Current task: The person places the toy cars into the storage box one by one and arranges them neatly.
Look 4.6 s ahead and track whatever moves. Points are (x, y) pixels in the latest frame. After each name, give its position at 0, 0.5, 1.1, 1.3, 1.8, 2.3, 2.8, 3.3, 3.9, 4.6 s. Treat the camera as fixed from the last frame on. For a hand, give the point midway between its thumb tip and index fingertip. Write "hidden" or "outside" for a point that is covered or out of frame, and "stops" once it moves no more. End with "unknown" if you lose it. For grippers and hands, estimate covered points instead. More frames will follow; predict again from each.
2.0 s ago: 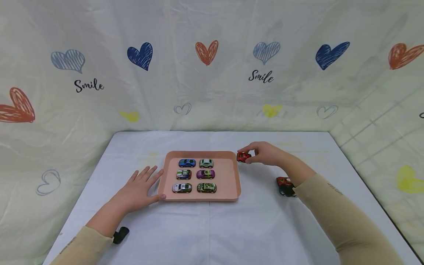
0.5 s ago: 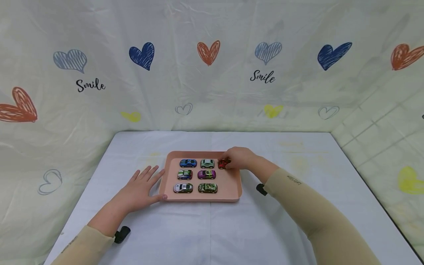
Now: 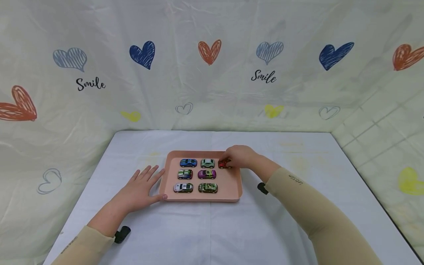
right hand: (228, 164) (229, 164) (228, 164) (229, 163) (235, 159) (251, 162) (274, 173) (289, 181) (291, 182) (289, 180)

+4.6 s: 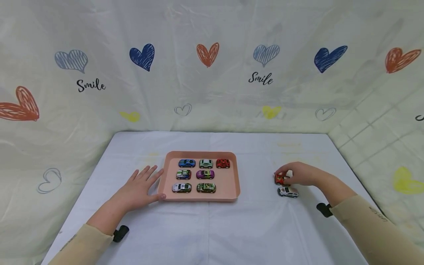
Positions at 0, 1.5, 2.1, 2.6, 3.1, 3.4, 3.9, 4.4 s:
orange-red toy car: (283, 179) (249, 167) (229, 167) (227, 174) (226, 175) stops
right hand: (285, 180) (252, 168) (231, 168) (229, 175) stops

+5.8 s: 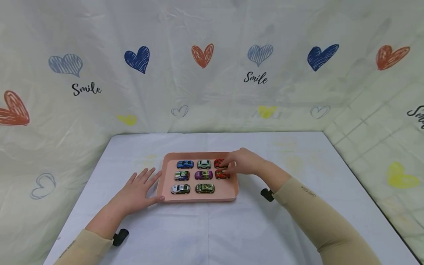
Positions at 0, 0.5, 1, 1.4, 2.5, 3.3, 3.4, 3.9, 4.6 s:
white and black toy car: hidden (284, 190) (284, 190) (284, 190) (284, 189) (274, 181) (270, 179) (248, 172) (224, 176)
right hand: (229, 170) (245, 170) (270, 176) (280, 182) (288, 190) (278, 182) (274, 179) (252, 174) (229, 177)

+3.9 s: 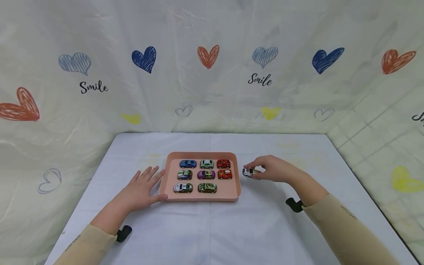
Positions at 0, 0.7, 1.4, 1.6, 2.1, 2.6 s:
white and black toy car: (250, 173) (227, 176) (226, 186) stops
right hand: (255, 174) (232, 177) (230, 186) stops

